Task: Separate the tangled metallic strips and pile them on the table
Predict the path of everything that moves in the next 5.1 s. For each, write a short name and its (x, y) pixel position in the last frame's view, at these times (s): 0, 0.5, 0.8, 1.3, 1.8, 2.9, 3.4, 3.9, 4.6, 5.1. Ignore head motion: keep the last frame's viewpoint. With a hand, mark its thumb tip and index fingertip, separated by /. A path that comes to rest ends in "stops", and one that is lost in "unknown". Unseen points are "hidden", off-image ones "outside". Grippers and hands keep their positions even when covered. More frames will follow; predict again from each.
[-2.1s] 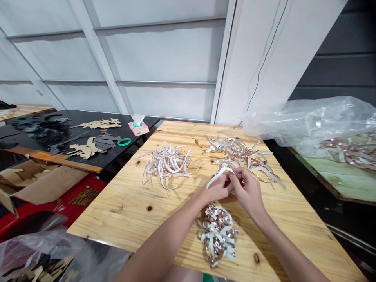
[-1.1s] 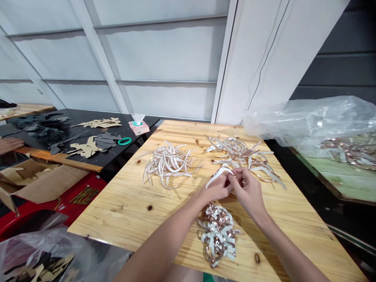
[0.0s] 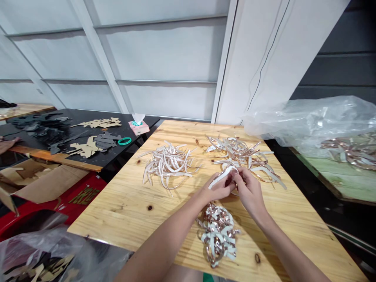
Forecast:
left hand: (237, 182)/(238, 180) (236, 183)/(232, 188) (236, 184)/(233, 187) (238, 182)/(235, 186) (237, 184)/(233, 189) (234, 187)/(232, 189) (234, 190)/(234, 190) stops
right hand: (233, 172)/(231, 176) (230, 174)/(232, 174) (230, 174)/(232, 173) (231, 174)/(231, 174) (230, 173)/(230, 174) (228, 175)/(230, 175) stops

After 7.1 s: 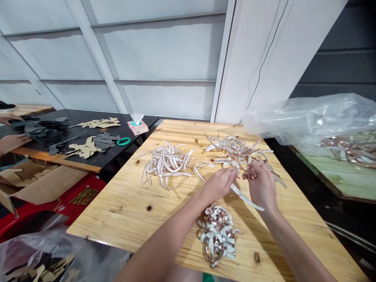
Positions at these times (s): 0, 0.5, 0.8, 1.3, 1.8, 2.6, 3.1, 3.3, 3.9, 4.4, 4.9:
white and rose-gold branched strip: (234, 186) (230, 168) (229, 163) (226, 168) (236, 171) (233, 168) (230, 164) (235, 170) stops
left hand: (237, 176)/(236, 183) (227, 165)/(229, 180) (233, 169)/(235, 167) (225, 163)/(224, 171) (231, 170)/(232, 174) (226, 166)/(228, 168) (228, 163)/(224, 176) (237, 169)/(231, 179) (235, 168)/(233, 178) (231, 166)/(229, 175) (234, 167)/(235, 183)
right hand: (256, 164)/(252, 167) (241, 166)/(241, 168) (241, 167)/(242, 168) (228, 173)/(224, 171) (231, 175)/(228, 171) (230, 176)/(229, 178) (237, 172)/(232, 176) (237, 174)/(233, 181) (241, 173)/(242, 180) (240, 169)/(237, 182) (236, 176)/(238, 187)

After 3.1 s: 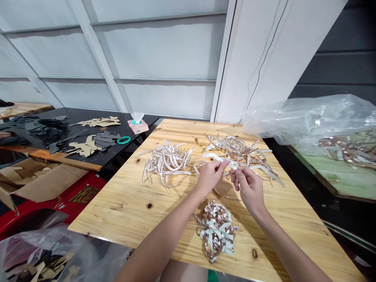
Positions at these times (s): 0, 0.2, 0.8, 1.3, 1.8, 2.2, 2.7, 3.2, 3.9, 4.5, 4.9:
left hand: (227, 162)/(223, 175) (235, 168)/(230, 177) (233, 166)/(232, 176) (230, 165)/(228, 174) (233, 166)/(233, 181) (232, 165)/(232, 178) (221, 156)/(224, 169) (226, 161)/(227, 176) (233, 164)/(234, 181) (221, 155)/(216, 171) (234, 165)/(230, 178)
right hand: (236, 170)/(231, 174) (235, 172)/(232, 179) (239, 171)/(240, 178) (239, 167)/(236, 180) (234, 174)/(236, 185) (243, 169)/(246, 179) (248, 164)/(235, 169) (230, 172)/(230, 182) (240, 167)/(247, 179) (239, 166)/(238, 175) (231, 172)/(232, 180)

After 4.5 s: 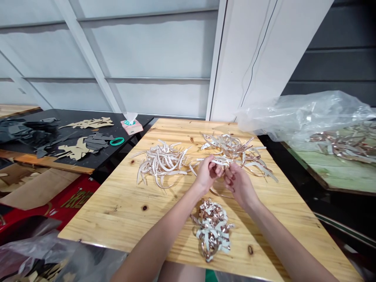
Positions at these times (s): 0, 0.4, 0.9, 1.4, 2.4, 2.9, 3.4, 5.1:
white and rose-gold branched strip: (222, 161) (222, 167) (226, 165) (221, 163) (220, 166) (222, 166) (223, 167) (216, 170)
left hand: (215, 154)/(211, 170) (229, 164)/(225, 177) (227, 163)/(226, 181) (221, 160)/(225, 170) (218, 160)/(222, 172) (225, 164)/(226, 182) (227, 165)/(227, 181) (225, 172)/(223, 177)
right hand: (234, 164)/(233, 173) (226, 170)/(228, 178) (233, 166)/(238, 178) (242, 160)/(240, 167) (226, 171)/(226, 179) (227, 170)/(226, 179) (229, 170)/(231, 177) (265, 162)/(269, 170)

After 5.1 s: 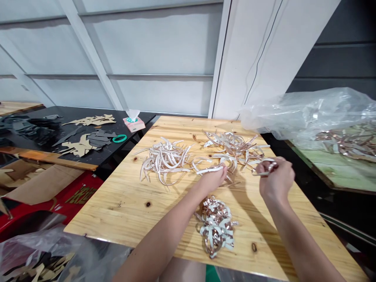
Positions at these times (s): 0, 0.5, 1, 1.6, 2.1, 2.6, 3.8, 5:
white and rose-gold branched strip: (219, 167) (215, 159) (214, 157) (217, 159) (221, 158) (220, 160) (223, 158) (219, 159)
curled metallic film peeling: (266, 167) (225, 200) (218, 206) hidden hidden hidden hidden hidden
left hand: (228, 169)/(226, 174) (206, 149)/(215, 158) (202, 147)/(212, 159) (218, 153)/(222, 160) (217, 154)/(217, 165) (218, 154)/(219, 162) (219, 154)/(216, 166) (216, 152)/(216, 163)
right hand: (270, 159)/(274, 167) (226, 206)/(230, 206) (219, 202)/(217, 216) (227, 168)/(224, 166) (223, 172)/(217, 168) (222, 171)/(218, 173) (223, 172)/(219, 170) (223, 173)/(219, 176)

